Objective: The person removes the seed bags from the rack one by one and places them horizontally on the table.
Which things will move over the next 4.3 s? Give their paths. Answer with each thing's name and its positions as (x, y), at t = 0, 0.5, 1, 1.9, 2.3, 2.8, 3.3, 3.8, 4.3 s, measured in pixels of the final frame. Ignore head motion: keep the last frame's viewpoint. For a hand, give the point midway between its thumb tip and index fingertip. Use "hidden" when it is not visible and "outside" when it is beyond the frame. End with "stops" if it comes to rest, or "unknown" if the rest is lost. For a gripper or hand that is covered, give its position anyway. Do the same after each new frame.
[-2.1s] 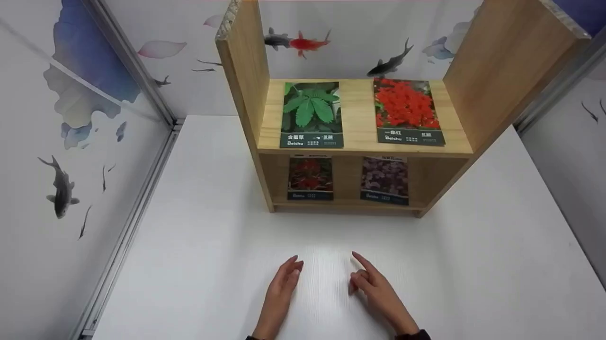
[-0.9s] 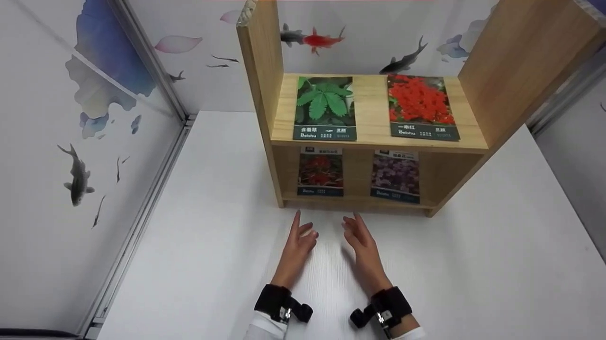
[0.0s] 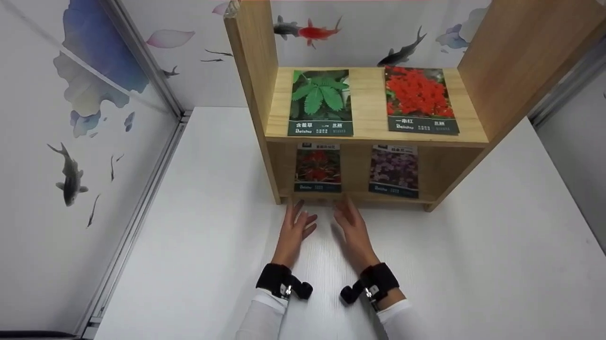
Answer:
seed bag with red flowers, green leaves and white header: (318, 166) (318, 166) (318, 166) (318, 167) (319, 167) (319, 171) (321, 176) (320, 180) (319, 182)
left hand: (302, 204) (300, 195) (300, 185) (301, 182) (302, 183) (304, 189) (303, 193) (303, 199) (300, 200)
right hand: (345, 203) (344, 196) (344, 187) (344, 183) (345, 185) (346, 191) (346, 196) (348, 200) (346, 202)

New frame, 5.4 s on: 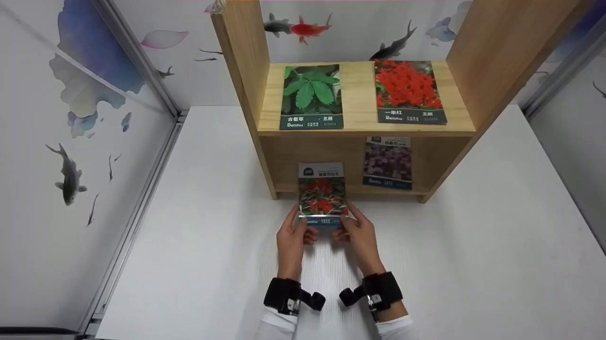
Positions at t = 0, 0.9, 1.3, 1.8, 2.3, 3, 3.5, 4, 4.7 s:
seed bag with red flowers, green leaves and white header: (322, 195) (323, 211) (323, 218) (318, 222) (307, 225) (290, 232) (280, 233) (269, 233) (259, 232)
left hand: (306, 212) (305, 229) (304, 235) (299, 238) (289, 244) (273, 251) (264, 252) (253, 253) (242, 252)
right hand: (349, 209) (346, 229) (346, 236) (339, 240) (328, 245) (310, 252) (300, 252) (291, 256) (282, 255)

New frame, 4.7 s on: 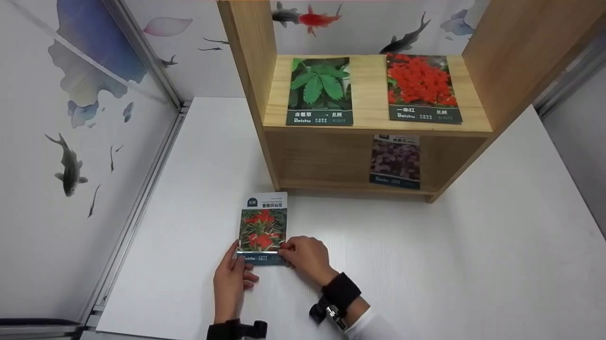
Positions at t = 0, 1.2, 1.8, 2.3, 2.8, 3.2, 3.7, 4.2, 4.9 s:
left hand: (245, 248) (242, 247) (242, 246) (241, 247) (238, 246) (240, 246) (259, 247) (289, 246) (322, 236)
right hand: (285, 253) (285, 256) (285, 256) (285, 255) (287, 250) (301, 246) (324, 250) (359, 239) (401, 231)

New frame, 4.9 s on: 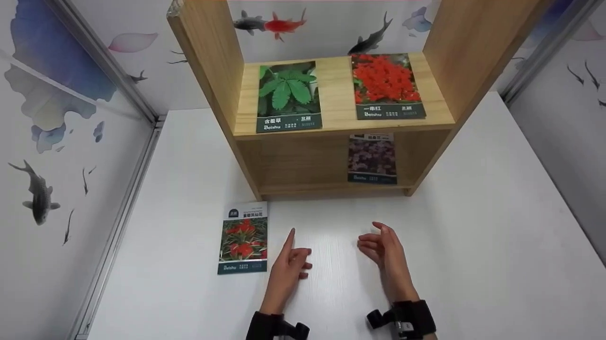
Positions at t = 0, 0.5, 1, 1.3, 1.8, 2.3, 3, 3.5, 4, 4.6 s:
seed bag with purple flowers: (372, 157) (372, 157) (372, 157) (372, 157) (372, 157) (372, 157) (372, 158) (369, 160) (366, 164) (366, 168)
left hand: (305, 239) (328, 224) (334, 206) (337, 197) (347, 189) (353, 182) (355, 173) (350, 177) (348, 181) (347, 186)
right hand: (382, 227) (394, 214) (402, 203) (404, 196) (404, 190) (400, 181) (397, 171) (395, 175) (391, 182) (392, 188)

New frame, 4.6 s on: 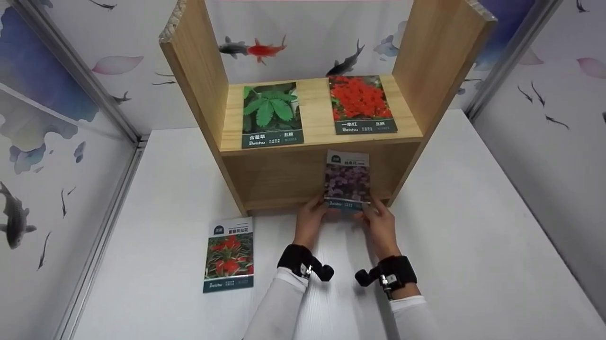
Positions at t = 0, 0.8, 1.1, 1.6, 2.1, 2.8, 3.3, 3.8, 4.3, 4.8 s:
seed bag with purple flowers: (347, 180) (342, 193) (340, 197) (333, 206) (331, 213) (324, 222) (322, 228) (320, 233) (312, 237) (299, 239)
left hand: (329, 198) (324, 211) (321, 216) (314, 226) (312, 233) (304, 242) (302, 249) (300, 256) (291, 260) (279, 262)
right hand: (372, 198) (367, 209) (364, 213) (359, 221) (357, 227) (350, 237) (346, 243) (345, 251) (336, 253) (325, 255)

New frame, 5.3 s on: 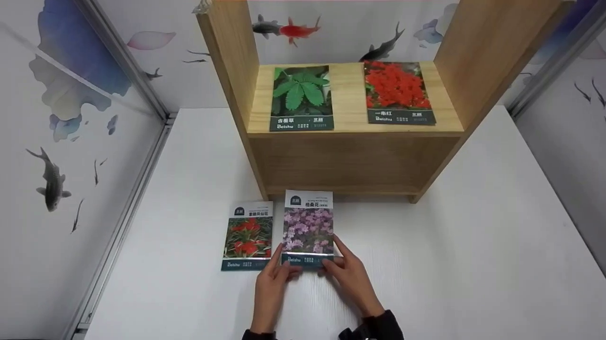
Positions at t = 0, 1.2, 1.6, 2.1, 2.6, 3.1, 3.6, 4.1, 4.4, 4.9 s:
left hand: (289, 251) (282, 256) (281, 254) (282, 254) (282, 254) (282, 254) (282, 253) (290, 247) (297, 238) (309, 211)
right hand: (333, 247) (323, 249) (320, 249) (320, 250) (320, 250) (321, 250) (327, 244) (360, 231) (379, 224) (412, 208)

